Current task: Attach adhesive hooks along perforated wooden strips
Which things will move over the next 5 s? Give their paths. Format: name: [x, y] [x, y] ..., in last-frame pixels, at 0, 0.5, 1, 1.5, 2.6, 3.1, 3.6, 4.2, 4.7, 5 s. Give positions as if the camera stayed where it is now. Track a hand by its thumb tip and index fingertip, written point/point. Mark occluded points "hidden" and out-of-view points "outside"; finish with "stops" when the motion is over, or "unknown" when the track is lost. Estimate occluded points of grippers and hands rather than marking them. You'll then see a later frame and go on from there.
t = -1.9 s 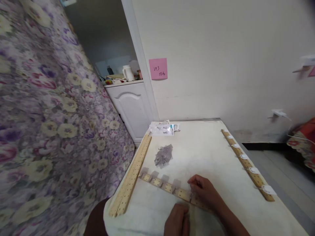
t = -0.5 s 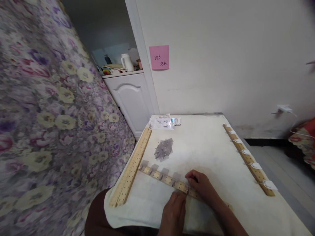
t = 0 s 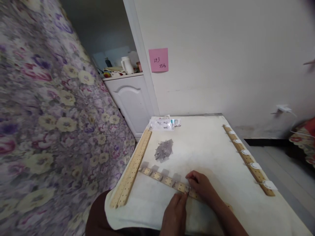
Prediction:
clear adhesive hook: hidden hidden hidden hidden hidden hidden hidden [165, 154] [177, 152] [183, 156]
left hand: [184, 207]/[190, 194] [183, 208]/[190, 195] [182, 208]/[190, 194] [182, 208]/[190, 194] [180, 212]/[189, 193] [175, 201]/[183, 190] [158, 155]/[161, 156] [162, 154]/[166, 153] [171, 154]/[175, 156] [180, 152]/[182, 155]
right hand: [191, 181]/[187, 181] [191, 181]/[187, 180] [191, 181]/[188, 182] [190, 189]/[188, 180] [190, 186]/[190, 180] [193, 178]/[193, 176] [198, 172]/[197, 171] stops

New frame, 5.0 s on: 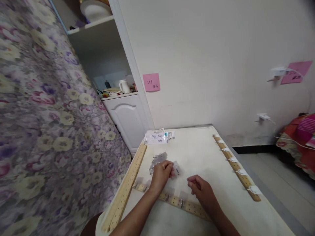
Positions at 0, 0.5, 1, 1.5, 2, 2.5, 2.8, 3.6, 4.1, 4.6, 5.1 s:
clear adhesive hook: [176, 168] [189, 181] [203, 195] [201, 204] [201, 204] [201, 205] [201, 205] [200, 205] stops
left hand: [173, 164]/[175, 168] [186, 177]/[187, 183] [193, 208]/[198, 213] [197, 221]/[199, 218] [198, 217]/[199, 220] [197, 217]/[199, 221] [195, 226]/[199, 221] [196, 230]/[200, 215] stops
right hand: [190, 182]/[188, 183] [194, 178]/[193, 180] [203, 190]/[205, 192] [203, 199]/[201, 196] [204, 199]/[203, 199] [204, 199]/[204, 200] [204, 199]/[203, 200] [204, 198]/[204, 200] [204, 199]/[202, 198] [202, 200]/[202, 199] [200, 205]/[201, 199]

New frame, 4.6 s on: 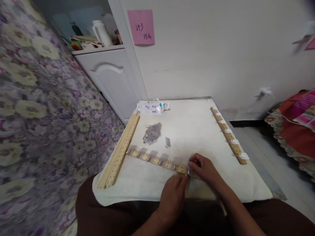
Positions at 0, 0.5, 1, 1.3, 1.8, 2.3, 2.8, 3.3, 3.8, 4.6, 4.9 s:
clear adhesive hook: [168, 142] [168, 142] [168, 142] [168, 142] [168, 142] [168, 142] [166, 141] [194, 161] [198, 166] [203, 173] [203, 172]
left hand: [184, 185]/[189, 175] [184, 185]/[188, 176] [181, 187]/[188, 176] [182, 185]/[189, 175] [183, 187]/[188, 175] [157, 161]/[160, 161] [162, 143]/[164, 146] [189, 166]/[191, 168] [194, 172]/[196, 171] [198, 187]/[201, 191] [198, 185]/[199, 186]
right hand: [191, 164]/[191, 163] [189, 168]/[190, 163] [191, 163]/[191, 162] [190, 167]/[191, 163] [188, 168]/[190, 163] [195, 160]/[195, 161] [196, 158]/[196, 159] [199, 154]/[196, 156] [204, 163]/[199, 161] [205, 168]/[199, 167] [206, 168]/[200, 166]

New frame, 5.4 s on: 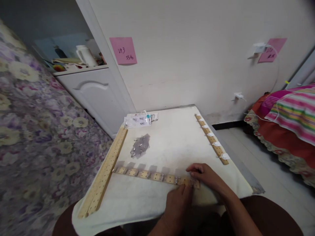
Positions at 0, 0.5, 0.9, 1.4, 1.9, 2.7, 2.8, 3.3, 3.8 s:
left hand: [186, 195]/[190, 195] [187, 195]/[192, 195] [186, 194]/[191, 191] [187, 191]/[191, 186] [187, 191]/[191, 186] [185, 193]/[191, 193] [184, 198]/[190, 199] [133, 198]/[137, 195] [129, 193]/[134, 194]
right hand: [192, 175]/[187, 172] [193, 178]/[187, 173] [192, 177]/[187, 172] [193, 176]/[187, 171] [193, 179]/[187, 171] [199, 167]/[195, 162] [201, 163]/[198, 161] [173, 174]/[172, 173] [155, 183]/[155, 175]

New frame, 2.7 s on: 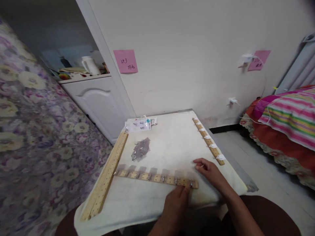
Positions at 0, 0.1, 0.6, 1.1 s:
left hand: [185, 193]/[191, 193] [184, 197]/[189, 198] [135, 199]/[139, 195] [131, 194]/[136, 196]
right hand: [197, 167]/[194, 163] [199, 164]/[196, 162] [173, 174]/[172, 174] [156, 184]/[156, 176]

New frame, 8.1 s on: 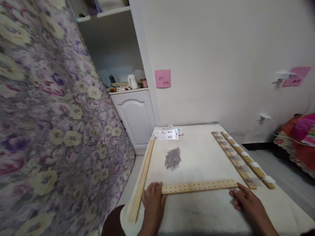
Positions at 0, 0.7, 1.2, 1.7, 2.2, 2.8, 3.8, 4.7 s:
bare perforated wooden strip: [192, 187] [195, 186] [193, 187] [199, 189] stops
clear adhesive hook: hidden hidden hidden [177, 162] [181, 159] [175, 180] [174, 195] [167, 196]
left hand: [162, 195]/[164, 184] [165, 189]/[167, 182] [165, 191]/[165, 182] [164, 191]/[163, 182] [163, 191]/[162, 183] [167, 188]/[171, 187] [174, 194]/[173, 194] [165, 201]/[163, 204]
right hand: [232, 188]/[235, 182] [237, 188]/[241, 186] [232, 189]/[233, 187] [182, 163]/[178, 162] [185, 159]/[183, 159] [181, 182]/[177, 183] [182, 202]/[173, 203] [175, 191]/[173, 189]

